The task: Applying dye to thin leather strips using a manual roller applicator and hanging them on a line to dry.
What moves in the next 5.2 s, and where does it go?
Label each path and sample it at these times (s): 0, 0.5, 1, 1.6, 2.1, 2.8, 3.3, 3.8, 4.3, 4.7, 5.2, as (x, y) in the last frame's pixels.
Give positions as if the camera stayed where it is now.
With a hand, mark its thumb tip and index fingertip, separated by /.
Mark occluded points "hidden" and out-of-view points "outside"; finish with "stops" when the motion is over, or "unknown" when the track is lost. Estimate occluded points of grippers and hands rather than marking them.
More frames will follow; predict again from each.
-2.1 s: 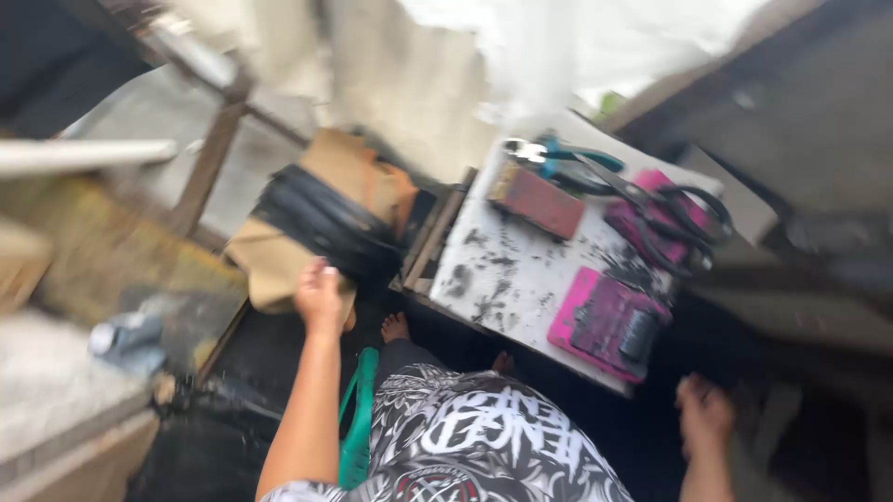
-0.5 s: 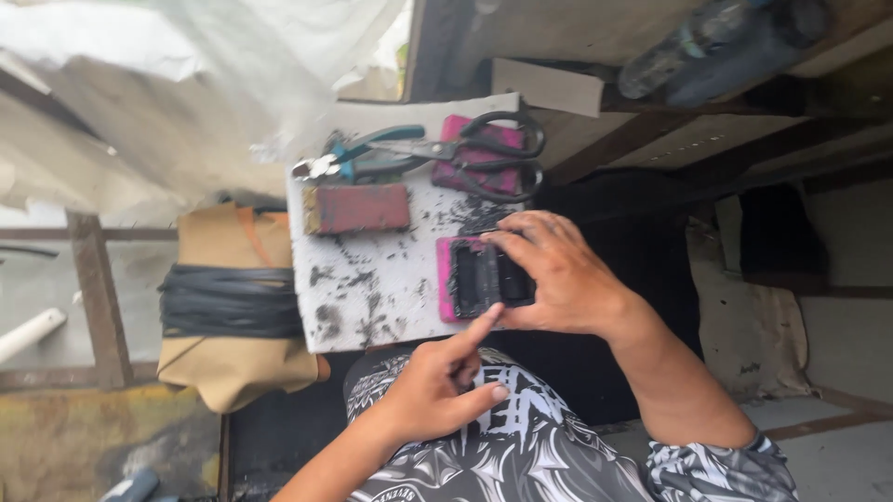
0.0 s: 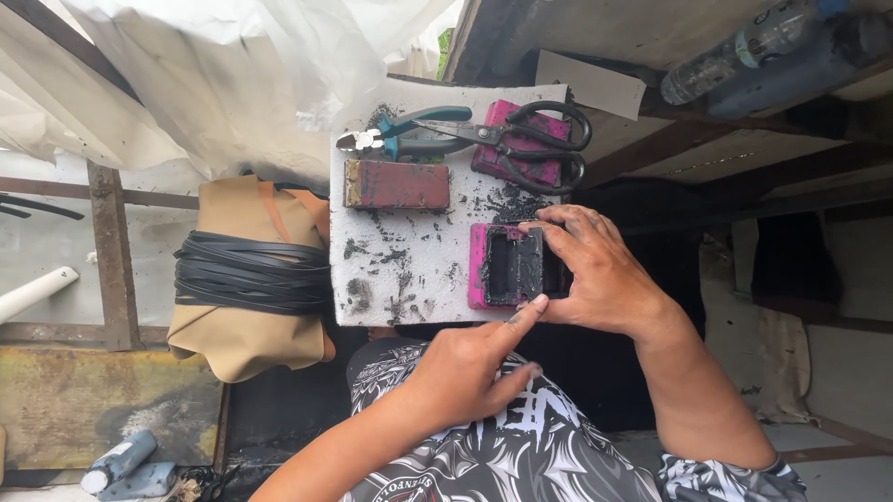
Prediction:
pink roller applicator's hinged lid: (525, 268) (505, 264) (508, 270) stops
left hand: (532, 369)/(537, 300) (501, 338)/(493, 297) (504, 341)/(496, 298) (476, 343)/(465, 324) (407, 356)/(398, 351) (498, 332)/(481, 294) (517, 337)/(481, 285) (523, 339)/(485, 281) (522, 337)/(485, 279) (522, 334)/(487, 279) (527, 330)/(491, 276)
right hand: (525, 311)/(524, 228) (527, 312)/(526, 227) (528, 312)/(525, 227) (572, 315)/(601, 220) (602, 246)/(597, 232) (572, 224)/(553, 216) (570, 221)/(557, 226) (571, 211)/(571, 227) (559, 219)/(577, 231) (568, 207)/(577, 226) (563, 223)/(587, 233)

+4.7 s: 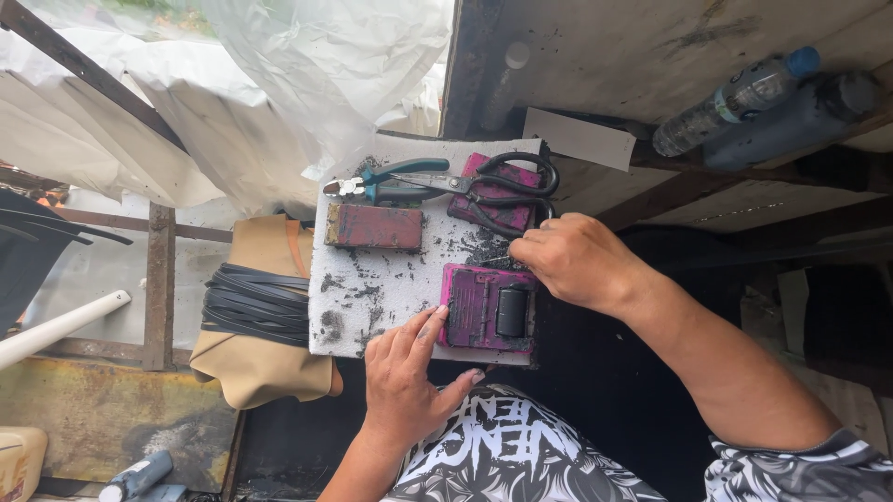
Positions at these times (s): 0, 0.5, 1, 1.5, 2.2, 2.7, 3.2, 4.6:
thin metal pick: (502, 258) (509, 263) (586, 257) (647, 368) (678, 389) (707, 470) (732, 421) (673, 381)
left hand: (477, 369)/(444, 312) (480, 365)/(449, 309) (481, 369)/(428, 307) (638, 363)/(638, 356) (649, 397)/(645, 385) (697, 468)/(696, 479) (706, 409)/(704, 409) (654, 372)/(657, 374)
right hand: (532, 247)/(540, 266) (529, 263)/(551, 272) (608, 271)/(596, 262) (660, 379)/(642, 358) (737, 410)/(691, 393) (750, 475)/(721, 475) (761, 434)/(739, 428) (681, 390)/(678, 378)

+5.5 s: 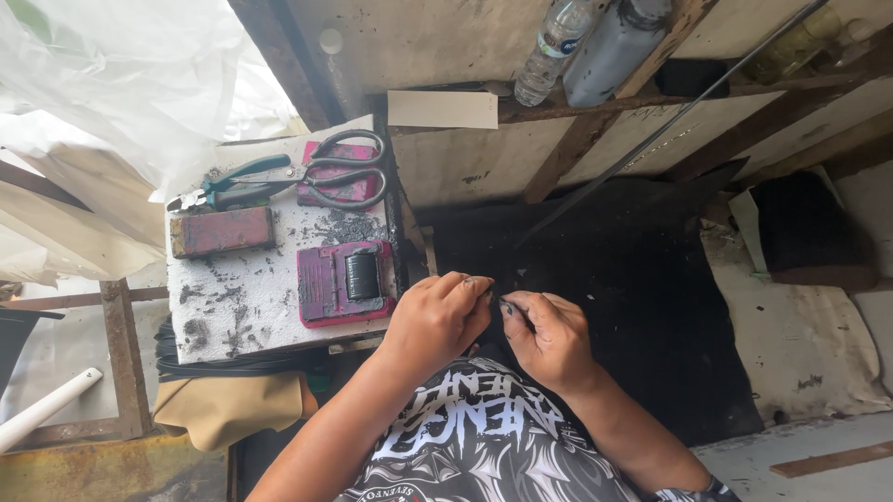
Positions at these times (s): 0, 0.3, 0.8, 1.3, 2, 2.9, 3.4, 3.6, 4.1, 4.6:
thin metal pick: (500, 297) (499, 301) (507, 305) (519, 313) (511, 297) (505, 298) (500, 286) (499, 281) (497, 285) (496, 293)
left hand: (485, 296)/(487, 287) (480, 324)/(480, 296) (494, 308)/(489, 296) (500, 301)/(509, 310) (485, 281)/(496, 289) (489, 283)/(496, 289) (476, 285)/(482, 286) (487, 292)/(483, 292) (488, 281)/(490, 284) (479, 281)/(488, 284)
right hand: (509, 300)/(501, 301) (516, 305)/(504, 305) (520, 306)/(512, 309) (536, 317)/(519, 319) (533, 308)/(515, 301) (517, 304)/(499, 306) (510, 295)/(494, 294) (510, 292)/(497, 286) (509, 292)/(506, 286) (501, 297)/(498, 292)

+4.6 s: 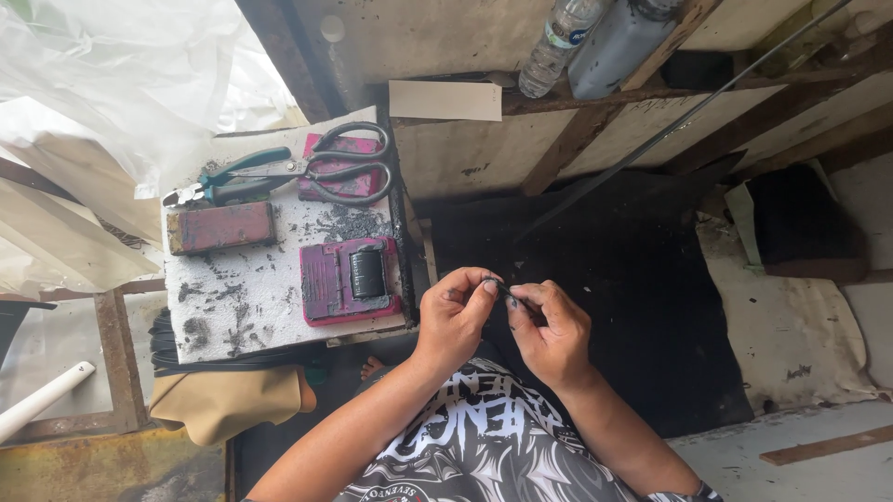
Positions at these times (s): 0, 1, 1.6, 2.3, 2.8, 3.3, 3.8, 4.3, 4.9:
thin metal pick: (508, 293) (409, 285) (358, 278) (364, 282) (355, 283) (376, 285) (363, 285) (350, 300) (368, 301)
left hand: (490, 280)/(499, 283) (367, 382)/(378, 372) (319, 327)/(284, 307) (316, 325)/(294, 307) stops
right hand: (513, 297)/(510, 292) (427, 283)/(415, 283) (372, 272)/(368, 280) (374, 279)/(377, 286) (371, 279)/(369, 283) (386, 282)/(386, 287) (381, 282)/(375, 287) (370, 294)/(362, 301) (378, 298)/(378, 304)

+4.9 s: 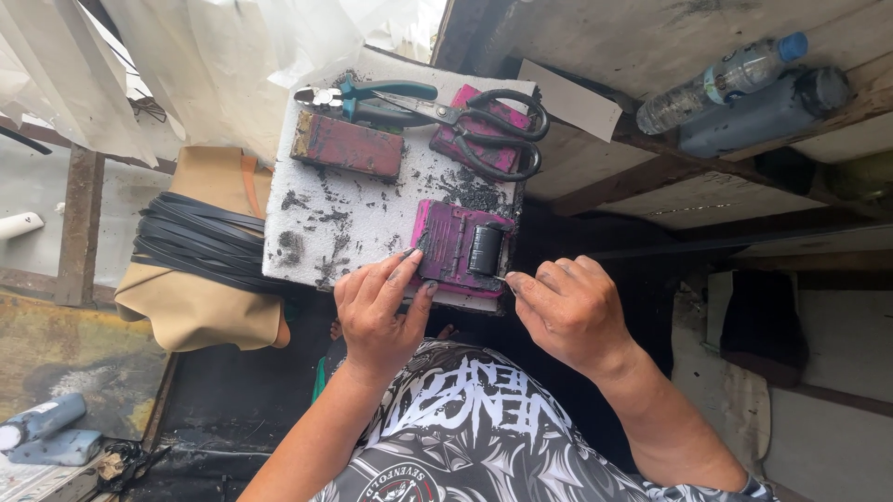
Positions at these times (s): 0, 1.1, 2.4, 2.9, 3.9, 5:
thin metal pick: (504, 280) (505, 281) (506, 266) (519, 265) (508, 259) (489, 234)
right hand: (517, 281)/(514, 287) (520, 280)/(514, 286) (526, 269)/(516, 273) (530, 266)/(526, 272) (523, 262)/(519, 266) (500, 233)/(498, 234)

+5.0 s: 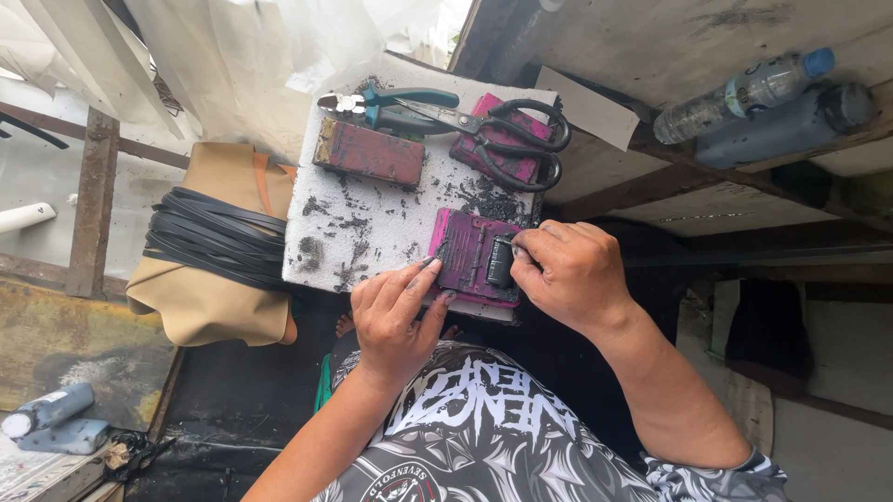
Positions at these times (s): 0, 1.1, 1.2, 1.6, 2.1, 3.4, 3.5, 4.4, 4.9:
thin metal pick: (509, 244) (508, 238) (509, 240) (500, 255) (508, 244) (506, 234) (505, 232) (487, 237) (485, 251)
right hand: (521, 244)/(518, 245) (520, 237)/(521, 242) (519, 237)/(519, 241) (514, 248)/(512, 253) (518, 241)/(522, 246) (522, 226)/(518, 228) (518, 219)/(520, 223) (477, 211)/(494, 224) (478, 232)/(491, 236)

